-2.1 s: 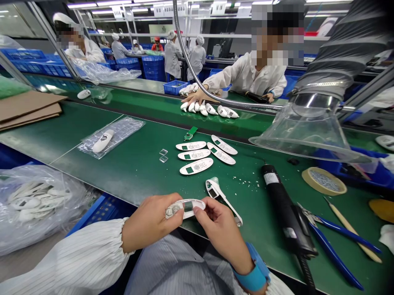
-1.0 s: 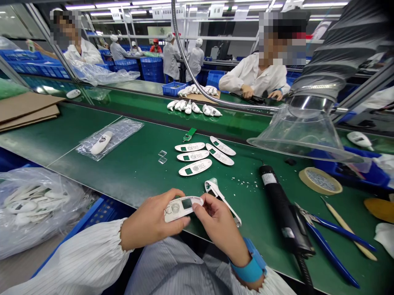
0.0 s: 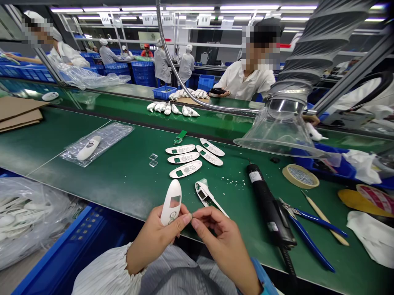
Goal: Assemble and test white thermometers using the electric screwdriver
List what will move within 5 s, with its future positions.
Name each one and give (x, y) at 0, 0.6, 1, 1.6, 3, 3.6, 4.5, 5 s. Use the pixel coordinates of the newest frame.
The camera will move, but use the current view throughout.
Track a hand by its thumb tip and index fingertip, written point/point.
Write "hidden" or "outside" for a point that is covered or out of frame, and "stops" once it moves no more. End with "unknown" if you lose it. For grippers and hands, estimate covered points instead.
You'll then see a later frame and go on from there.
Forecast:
white oval thermometer front cover: (172, 204) (178, 221) (184, 227) (185, 228) (168, 217) (141, 188) (136, 188) (136, 188)
white thermometer body with circuit board and display: (209, 200) (209, 200) (209, 200) (209, 200) (209, 200) (206, 217) (182, 269) (177, 276)
left hand: (192, 214)/(187, 221) (195, 229)/(195, 233) (201, 240)/(194, 247) (202, 243)/(196, 248) (186, 232)/(185, 233) (145, 193)/(138, 187) (141, 244)/(145, 238) (161, 242)/(167, 233)
right hand: (193, 220)/(191, 219) (201, 220)/(201, 220) (192, 219)/(190, 220) (194, 216)/(191, 217) (207, 200)/(211, 189) (205, 216)/(201, 226) (182, 266)/(175, 273) (179, 275)/(171, 276)

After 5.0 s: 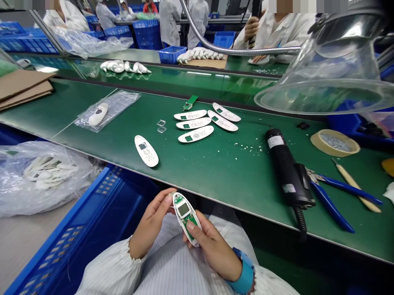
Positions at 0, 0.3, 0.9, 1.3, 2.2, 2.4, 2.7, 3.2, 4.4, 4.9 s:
white thermometer body with circuit board and display: (187, 219) (188, 219) (187, 219) (189, 218) (190, 220) (190, 221) (192, 223) (192, 225) (191, 226) (187, 226)
left hand: (171, 195)/(177, 191) (174, 194)/(181, 195) (181, 193)/(182, 202) (184, 194)/(188, 198) (187, 194)/(193, 200) (187, 195)/(192, 202) (187, 195)/(193, 202) (187, 195)/(194, 205) (186, 196)/(190, 203) (182, 196)/(189, 200)

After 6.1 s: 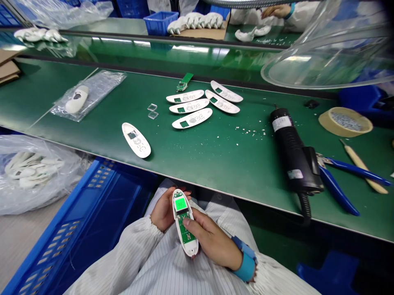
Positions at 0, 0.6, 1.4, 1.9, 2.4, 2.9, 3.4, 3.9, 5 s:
white thermometer body with circuit board and display: (185, 222) (184, 220) (187, 217) (188, 216) (183, 217) (181, 213) (181, 210) stops
left hand: (178, 188)/(184, 189) (182, 187)/(189, 191) (185, 192)/(193, 193) (185, 192)/(193, 194) (181, 188)/(190, 190) (177, 182)/(187, 186) (177, 180)/(188, 186) (175, 180)/(185, 183) (172, 186)/(183, 190)
right hand: (182, 217)/(179, 223) (181, 217)/(178, 221) (183, 212)/(181, 219) (184, 208)/(183, 220) (180, 215)/(177, 221) (180, 218)/(176, 219) (180, 216)/(177, 217) (180, 218)/(177, 218) (181, 216)/(176, 213)

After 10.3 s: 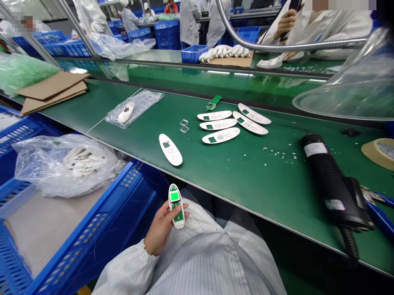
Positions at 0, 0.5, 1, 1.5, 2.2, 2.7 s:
white thermometer body with circuit board and display: (176, 206) (175, 206) (172, 206) (172, 206) (150, 202) (145, 196)
left hand: (182, 204)/(182, 200) (180, 203)/(180, 199) (179, 204)/(177, 198) (180, 204)/(178, 198) (158, 201)/(160, 195) (152, 196)/(156, 189)

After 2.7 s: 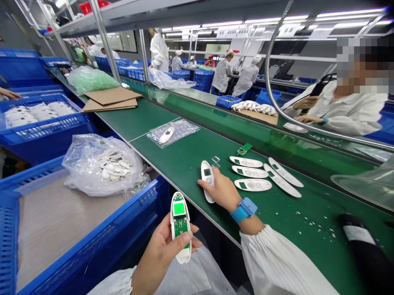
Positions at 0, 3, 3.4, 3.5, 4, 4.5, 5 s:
white oval thermometer front cover: (208, 180) hidden hidden outside (317, 237) (314, 253) outside
white thermometer body with circuit board and display: (180, 227) hidden outside outside (291, 227) (305, 241) (347, 291)

